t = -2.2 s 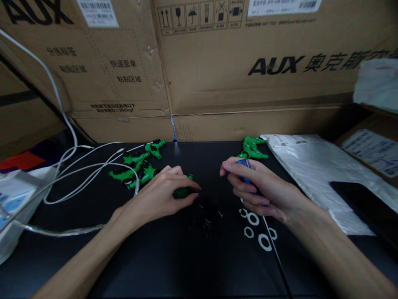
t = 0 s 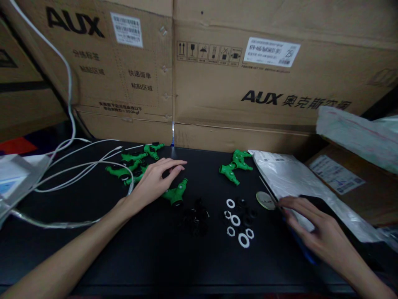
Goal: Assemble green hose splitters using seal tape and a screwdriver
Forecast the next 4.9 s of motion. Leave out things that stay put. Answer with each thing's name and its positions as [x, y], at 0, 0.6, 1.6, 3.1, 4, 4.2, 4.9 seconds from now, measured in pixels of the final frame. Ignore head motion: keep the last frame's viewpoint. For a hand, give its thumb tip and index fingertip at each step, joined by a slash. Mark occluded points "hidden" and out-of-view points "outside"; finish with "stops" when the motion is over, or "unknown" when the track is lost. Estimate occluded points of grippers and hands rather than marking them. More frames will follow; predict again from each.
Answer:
green Y hose splitter: [175, 194] [175, 194] [181, 185] [209, 179] [207, 181] [207, 183] [204, 183]
black threaded adapter ring: [177, 203] [177, 203] hidden [190, 181] [191, 181] [188, 182] [180, 183]
left hand: [183, 168]/[187, 165] [181, 168]/[186, 164] [192, 186]/[190, 180] [194, 185]/[194, 176] [193, 180]/[196, 175] [190, 179]/[194, 175] [188, 189]/[193, 181]
right hand: [283, 216]/[275, 209] [268, 216]/[260, 196] [210, 183]/[205, 176] [192, 186]/[198, 185] [196, 187]/[194, 180] [197, 189]/[195, 178] [208, 190]/[199, 194]

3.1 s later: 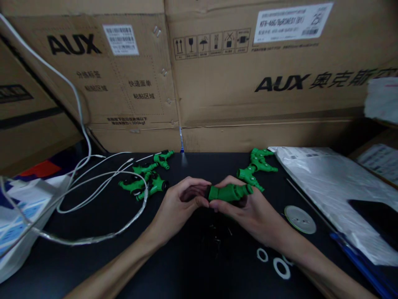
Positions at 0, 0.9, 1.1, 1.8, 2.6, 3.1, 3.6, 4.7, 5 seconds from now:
green Y hose splitter: [229, 193] [226, 193] [226, 194] [221, 194] [219, 199] stops
round green pin badge: [300, 219] [300, 219] [300, 219] [300, 219] [298, 219] [297, 213] [293, 170] [229, 182] [230, 184]
black threaded adapter ring: [206, 193] [207, 191] [203, 192] [195, 193] [199, 193] [203, 190] [204, 186] [201, 180] [206, 186]
left hand: [210, 199]/[209, 187] [209, 191]/[212, 184] [205, 189]/[210, 184] [204, 201]/[209, 189] [204, 204]/[209, 194] [206, 202]/[209, 185] [206, 197]/[205, 180] [198, 177]/[207, 172] [209, 194]/[208, 181]
right hand: [209, 202]/[215, 198] [213, 199]/[210, 190] [215, 200]/[210, 188] [228, 200]/[217, 206] [309, 219]/[299, 207] [300, 220]/[292, 205] [294, 169]/[292, 164] [222, 189]/[223, 184] [219, 193]/[221, 188]

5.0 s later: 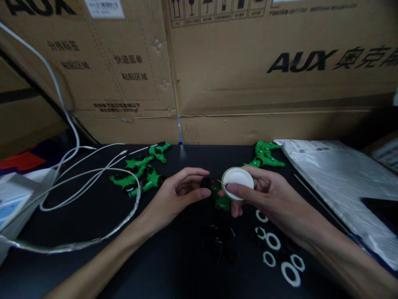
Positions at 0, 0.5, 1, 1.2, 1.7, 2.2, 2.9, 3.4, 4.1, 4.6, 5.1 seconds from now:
round green pin badge: [238, 184] [237, 190] [236, 199] [237, 203] [237, 205] [234, 208] [231, 208] [227, 209] [238, 184] [237, 182] [232, 184]
black threaded adapter ring: [206, 183] [206, 186] [209, 191] [209, 192] [209, 193] [209, 196] hidden hidden [209, 194] [211, 190] [212, 194]
left hand: [211, 194]/[209, 178] [211, 198]/[211, 177] [208, 200]/[213, 183] [205, 198]/[218, 181] [202, 197]/[216, 184] [203, 202]/[213, 189] [207, 206]/[214, 193] [210, 207]/[215, 195] [208, 199]/[214, 188] [209, 199]/[219, 178] [215, 202]/[210, 193]
right hand: [223, 193]/[225, 188] [220, 199]/[225, 199] [226, 206]/[222, 201] [228, 211]/[222, 202] [229, 213]/[221, 201] [234, 213]/[221, 204] [237, 207]/[223, 208] [232, 209]/[229, 228] [225, 193]/[224, 192] [227, 190]/[219, 182] [225, 192]/[217, 185]

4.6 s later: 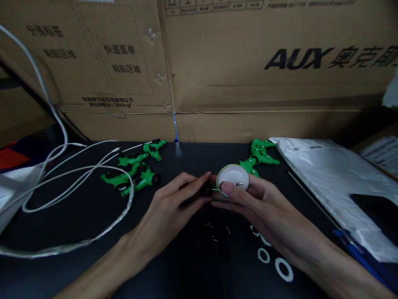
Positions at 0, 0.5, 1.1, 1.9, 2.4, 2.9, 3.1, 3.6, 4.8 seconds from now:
green Y hose splitter: [214, 189] [214, 189] [214, 189] [214, 189] [219, 194] [210, 189] [199, 181] [202, 191] [201, 192]
round green pin badge: [233, 180] [228, 182] [227, 187] [290, 193] [295, 224] [255, 164] [249, 168] [249, 180] [239, 191]
black threaded adapter ring: [206, 189] [207, 192] [199, 201] hidden hidden hidden hidden hidden hidden
white rubber washer: hidden hidden [209, 200] [232, 218] [254, 236] stops
left hand: [205, 197]/[214, 176] [210, 200]/[205, 191] [211, 204]/[206, 202] [234, 222]/[236, 215] [230, 199]/[243, 198] [208, 203]/[225, 198] [205, 191]/[213, 179] [210, 194]/[215, 178] [218, 210]/[215, 185]
right hand: [222, 188]/[214, 180] [221, 190]/[212, 183] [219, 199]/[215, 193] [282, 211]/[263, 200] [288, 240]/[265, 224] [242, 180]/[240, 179] [232, 180]/[233, 182] [229, 191]/[241, 201] [222, 198]/[224, 207]

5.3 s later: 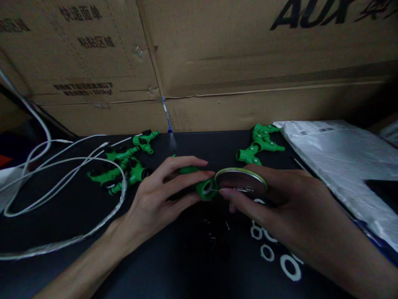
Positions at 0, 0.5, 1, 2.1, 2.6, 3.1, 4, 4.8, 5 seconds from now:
green Y hose splitter: [196, 182] [199, 180] [196, 180] [189, 190] [191, 194] [191, 196] [187, 196] [192, 199] [192, 201]
round green pin badge: [241, 184] [239, 170] [244, 166] [240, 186] [236, 193] [238, 184] [244, 181] [241, 188] [244, 186]
left hand: [201, 190]/[209, 175] [207, 189]/[212, 171] [203, 188]/[208, 169] [201, 191]/[207, 177] [203, 192]/[207, 181] [203, 195]/[207, 181] [199, 192]/[203, 180] [205, 197]/[210, 183] [204, 195]/[210, 182]
right hand: [224, 191]/[232, 205] [218, 179]/[215, 180] [218, 179]/[234, 189] [226, 191]/[240, 206] [226, 193]/[233, 208] [227, 190]/[240, 206] [228, 189]/[236, 203] [228, 196]/[242, 215] [232, 195]/[239, 211]

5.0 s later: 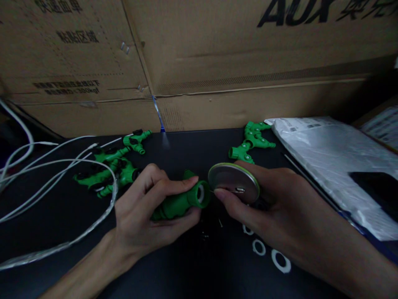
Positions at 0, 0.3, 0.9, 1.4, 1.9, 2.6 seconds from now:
green Y hose splitter: [182, 200] [182, 200] [185, 210] [182, 210] [179, 206] [187, 176]
round green pin badge: [234, 183] [228, 183] [228, 189] [229, 183] [229, 177] [230, 160]
left hand: [195, 194]/[199, 180] [191, 195]/[196, 180] [197, 209]/[203, 198] [200, 208]/[203, 197] [200, 205]/[200, 189] [195, 192]/[183, 162]
right hand: [223, 192]/[229, 208] [220, 191]/[221, 204] [214, 203]/[219, 214] [207, 212]/[227, 219] [203, 209]/[223, 216] [217, 175]/[209, 169]

